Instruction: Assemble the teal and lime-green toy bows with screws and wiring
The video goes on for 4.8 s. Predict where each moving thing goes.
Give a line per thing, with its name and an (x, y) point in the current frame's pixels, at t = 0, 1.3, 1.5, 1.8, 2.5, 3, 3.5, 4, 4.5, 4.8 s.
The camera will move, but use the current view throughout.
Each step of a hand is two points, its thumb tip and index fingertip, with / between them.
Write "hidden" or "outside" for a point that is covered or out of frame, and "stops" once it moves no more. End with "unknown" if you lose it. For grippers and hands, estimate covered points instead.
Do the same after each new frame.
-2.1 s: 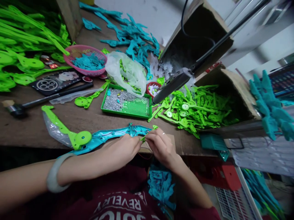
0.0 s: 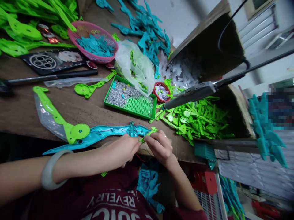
teal toy bow body: (129, 130) (129, 130) (129, 130) (129, 130) (129, 130) (129, 130) (129, 130) (129, 130) (124, 139) (125, 138)
lime-green bow limb base half: (147, 136) (155, 136) (158, 139) (172, 140) (203, 136) (167, 139) (160, 138) (160, 140) (161, 142) (159, 143)
thin red wire: (140, 158) (147, 155) (148, 158) (159, 153) (179, 142) (156, 145) (162, 152) (155, 146) stops
left hand: (140, 143)/(131, 157) (143, 145)/(139, 151) (146, 146)/(143, 149) (160, 145)/(158, 144) (170, 150)/(171, 147) (151, 148)/(148, 148) (158, 159)/(159, 157) (150, 150)/(153, 150) (149, 150)/(150, 156) (149, 152)/(149, 157)
right hand: (148, 142)/(143, 139) (153, 139)/(157, 135) (156, 141)/(152, 137) (172, 145)/(167, 142) (217, 136)/(213, 135) (177, 133)/(176, 136) (170, 128)/(170, 131) (168, 130)/(169, 133) (162, 144)/(162, 141) (160, 147)/(157, 144)

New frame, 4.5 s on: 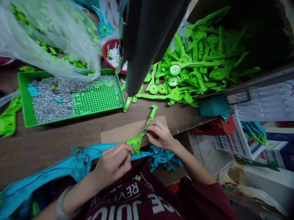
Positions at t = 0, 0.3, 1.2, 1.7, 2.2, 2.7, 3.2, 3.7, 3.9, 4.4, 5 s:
teal toy bow body: (80, 164) (70, 172) stops
lime-green bow limb base half: (143, 133) (142, 134) (141, 133) (139, 135) (138, 134) (136, 136) (133, 137) (144, 121) (144, 124) (142, 127) (142, 127)
thin red wire: (136, 145) (137, 144) (136, 144) (131, 143) (128, 143) (129, 148) (125, 146) (123, 145) (120, 145) (119, 143) hidden
left hand: (128, 154)/(130, 160) (128, 155)/(130, 161) (132, 155)/(130, 161) (124, 152)/(120, 153) (119, 147)/(117, 150) (124, 153)/(122, 157) (119, 146)/(118, 151) (114, 147)/(117, 151) (115, 145)/(117, 151) (113, 147)/(114, 152) (111, 147)/(109, 154)
right hand: (148, 133)/(145, 130) (146, 137)/(142, 134) (141, 136)/(144, 133) (139, 135)/(141, 138) (138, 138)/(139, 137) (138, 135)/(138, 135) (135, 142)/(135, 144) (126, 146)/(129, 143) (121, 149)/(124, 147) (122, 153)/(125, 151) (122, 154)/(119, 151)

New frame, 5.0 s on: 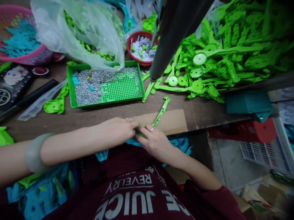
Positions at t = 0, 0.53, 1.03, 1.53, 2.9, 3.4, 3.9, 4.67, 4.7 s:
teal toy bow body: (102, 155) (102, 155) (102, 155) (88, 151) (102, 139) stops
lime-green bow limb base half: (158, 119) (156, 119) (155, 118) (155, 118) (154, 109) (155, 112) (157, 116) stops
translucent plastic blade insert: hidden hidden hidden hidden outside (203, 115) (168, 114) (160, 116) (160, 116)
left hand: (130, 131)/(128, 138) (127, 132)/(127, 136) (128, 135)/(127, 136) (126, 140)/(130, 133) unknown
right hand: (139, 139)/(137, 137) (139, 139)/(136, 136) (139, 140)/(134, 136) (140, 139)/(133, 133) outside (196, 125)/(197, 121) (157, 122)/(159, 117) (160, 115)/(164, 101) (160, 116)/(165, 101)

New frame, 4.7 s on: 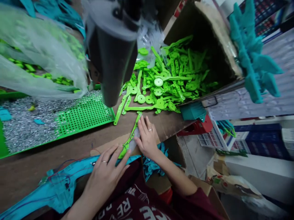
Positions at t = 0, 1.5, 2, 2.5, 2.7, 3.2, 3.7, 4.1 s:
lime-green bow limb base half: (131, 136) hidden (135, 128) (135, 128) (131, 130) hidden hidden hidden
lime-green bow limb cover half: hidden hidden hidden (150, 157) (164, 138) (134, 130) stops

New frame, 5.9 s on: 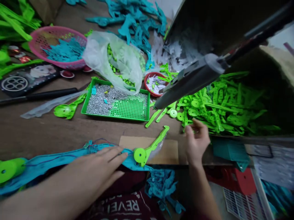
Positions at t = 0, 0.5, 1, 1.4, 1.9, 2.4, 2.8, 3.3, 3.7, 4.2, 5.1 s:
translucent plastic blade insert: (157, 149) (157, 149) (157, 149) (157, 149) (157, 147) (154, 145) (156, 145) (157, 144) (156, 144) (156, 144) (159, 136)
lime-green bow limb cover half: (152, 147) (152, 147) (152, 147) (152, 147) (152, 145) (152, 140) (153, 141) (154, 140) (153, 139) (153, 139) (155, 136)
gray electric screwdriver: (191, 79) (194, 80) (185, 92) (177, 91) (173, 92) (240, 119) (209, 123) (188, 95) (178, 94) (176, 94) (198, 145)
left hand: (127, 158)/(133, 146) (140, 112)/(138, 110) (140, 99)/(141, 97) (137, 130)/(138, 132) (148, 171)/(152, 163) (138, 164)/(149, 154) (138, 164)/(150, 154) (140, 162)/(150, 152) (141, 161)/(150, 152) (143, 159)/(151, 149) (142, 159)/(150, 149)
right hand: (184, 123)/(190, 115) (165, 90)/(162, 83) (157, 89)/(158, 82) (154, 90)/(152, 89) (150, 92)/(152, 90) (203, 108)/(200, 101) (185, 115)/(187, 112) (158, 94)/(157, 88) (150, 94)/(151, 88) (150, 93)/(151, 90) (169, 143)/(171, 129)

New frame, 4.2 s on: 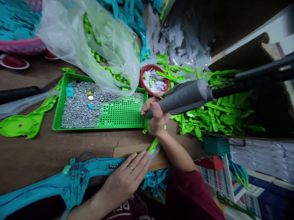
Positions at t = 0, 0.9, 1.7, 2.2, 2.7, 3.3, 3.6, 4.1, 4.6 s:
translucent plastic blade insert: (156, 152) (159, 144) (154, 151) (155, 155) (157, 154) (157, 154) (158, 157) (158, 159) (159, 160)
lime-green bow limb cover half: (152, 147) (155, 144) (151, 150) (151, 151) (153, 149) (151, 152) (149, 155) (153, 153) (153, 155)
gray electric screwdriver: (181, 99) (214, 171) (183, 92) (185, 91) (231, 215) outside outside outside outside
left hand: (143, 174)/(151, 161) (142, 174)/(150, 161) (140, 173)/(148, 162) (138, 172)/(146, 161) (139, 174)/(144, 162) (139, 175)/(144, 165) stops
right hand: (154, 102)/(153, 95) (179, 166)/(180, 148) (157, 96)/(157, 91) (164, 93)/(163, 88) (194, 214)/(190, 177) outside/(149, 212) (164, 209)/(167, 193) outside/(152, 193) (156, 218)/(155, 199)

